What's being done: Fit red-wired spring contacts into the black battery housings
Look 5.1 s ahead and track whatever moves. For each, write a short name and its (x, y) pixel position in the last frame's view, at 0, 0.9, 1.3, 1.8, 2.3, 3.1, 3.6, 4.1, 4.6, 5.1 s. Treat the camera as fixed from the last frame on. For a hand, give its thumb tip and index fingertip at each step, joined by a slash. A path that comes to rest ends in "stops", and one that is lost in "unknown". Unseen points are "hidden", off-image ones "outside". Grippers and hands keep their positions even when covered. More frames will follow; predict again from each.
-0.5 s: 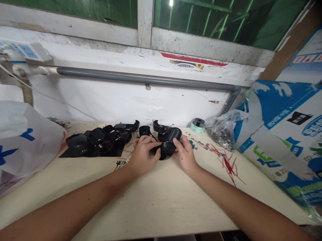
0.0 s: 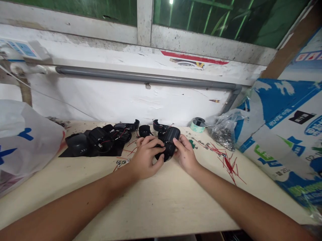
black battery housing: (168, 144) (168, 145) (167, 146) (168, 146) (171, 148) (178, 144) (174, 146) (168, 168) stops
small metal spring contact: hidden hidden hidden hidden hidden hidden hidden (155, 140) (164, 144) (163, 146)
left hand: (162, 155)/(167, 152) (162, 156)/(168, 151) (161, 153)/(166, 146) (162, 153)/(169, 143) (156, 146)/(162, 144) (142, 151)/(140, 151) (138, 160)/(135, 163) (158, 137)/(155, 141) (164, 142)/(163, 146) (165, 144)/(162, 147)
right hand: (174, 138)/(174, 140) (171, 140)/(170, 140) (169, 139)/(169, 140) (172, 139)/(170, 136) (173, 140)/(170, 134) (183, 137)/(184, 132) (180, 139)/(180, 133) (169, 145)/(167, 143) (169, 148)/(165, 146) (164, 149)/(164, 149)

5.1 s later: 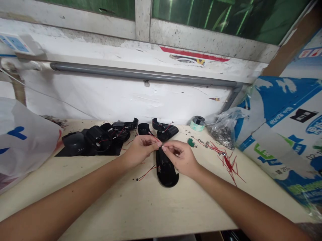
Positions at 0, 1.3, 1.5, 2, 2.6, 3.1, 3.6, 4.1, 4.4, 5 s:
left hand: (164, 143)/(161, 146) (161, 146)/(163, 149) (160, 146)/(162, 149) (160, 147)/(162, 152) (159, 146)/(161, 154) (159, 147)/(161, 155) (158, 147)/(160, 155) (158, 146)/(159, 155) (159, 146)/(161, 153) (161, 146)/(164, 150)
right hand: (163, 148)/(163, 148) (165, 148)/(164, 151) (165, 149)/(161, 150) (164, 149)/(160, 154) (164, 150)/(161, 155) (164, 149)/(161, 156) (164, 149)/(161, 156) (164, 149)/(161, 155) (165, 148)/(162, 155) (165, 148)/(162, 152)

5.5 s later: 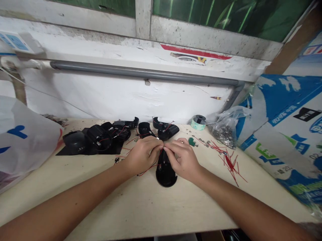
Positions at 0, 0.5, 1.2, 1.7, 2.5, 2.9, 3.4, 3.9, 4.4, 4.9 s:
left hand: (160, 145)/(164, 149) (161, 145)/(164, 151) (161, 146)/(165, 151) (161, 146)/(164, 152) (161, 145)/(164, 152) (161, 146)/(164, 152) (161, 146)/(164, 152) (162, 146)/(164, 154) (162, 146)/(165, 151) (163, 143)/(164, 141)
right hand: (167, 148)/(163, 153) (166, 148)/(166, 156) (167, 149)/(166, 156) (167, 149)/(167, 158) (166, 148)/(167, 158) (166, 149)/(168, 159) (166, 149)/(168, 159) (167, 150)/(168, 160) (166, 149)/(166, 158) (167, 141)/(165, 143)

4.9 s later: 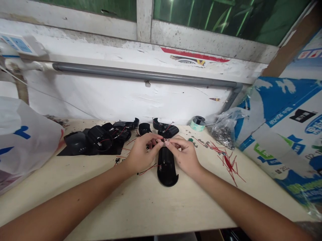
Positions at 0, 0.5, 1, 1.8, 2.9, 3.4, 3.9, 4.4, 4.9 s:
black battery housing: (167, 166) (167, 166) (167, 166) (162, 155) (161, 156) (160, 156) (160, 156) (161, 158) (163, 153)
small metal spring contact: (165, 141) (163, 143) (160, 142) (163, 147) (165, 151) (165, 151) (165, 152) (166, 153) (166, 149)
left hand: (163, 144)/(164, 142) (163, 141)/(163, 143) (161, 142)/(160, 142) (163, 146)/(163, 146) (165, 150)/(164, 153) (164, 150)/(164, 150) (164, 152)/(165, 153) (166, 153)/(167, 155) (165, 147)/(166, 146)
right hand: (167, 142)/(165, 143) (164, 144)/(162, 142) (166, 168)/(161, 149) (163, 156)/(165, 136) (166, 151)/(163, 137) (166, 151)/(163, 137) (166, 152)/(163, 138) (167, 152)/(163, 137) (169, 146)/(167, 130)

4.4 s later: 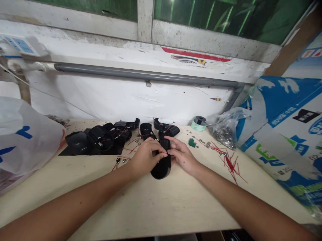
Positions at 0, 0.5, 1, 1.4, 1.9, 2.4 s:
left hand: (166, 153)/(167, 154) (166, 147)/(167, 145) (167, 147)/(165, 149) stops
right hand: (167, 152)/(164, 137) (170, 146)/(168, 130) (166, 148)/(162, 143) (166, 148)/(163, 144) (165, 148)/(163, 146) (164, 149)/(166, 149)

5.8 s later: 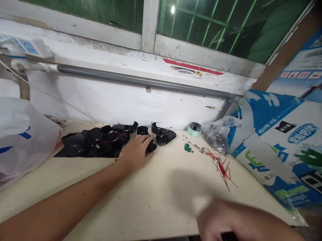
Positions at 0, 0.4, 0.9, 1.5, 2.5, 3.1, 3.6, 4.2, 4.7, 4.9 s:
black battery housing: (147, 140) (147, 141) (146, 140) (154, 137) (158, 148) (152, 160) (157, 158) (155, 157) stops
left hand: (154, 152)/(155, 138) (152, 150)/(150, 136) (152, 150)/(148, 133) (159, 156)/(159, 138) (156, 149)/(158, 149) (154, 145)/(157, 148) (158, 151)/(158, 154) stops
right hand: (207, 239)/(209, 235) (156, 155)/(166, 161) (158, 154)/(168, 160) (168, 140)/(165, 144) (162, 145)/(162, 136) (160, 154)/(156, 153) (162, 148)/(162, 158) (159, 151)/(159, 155) stops

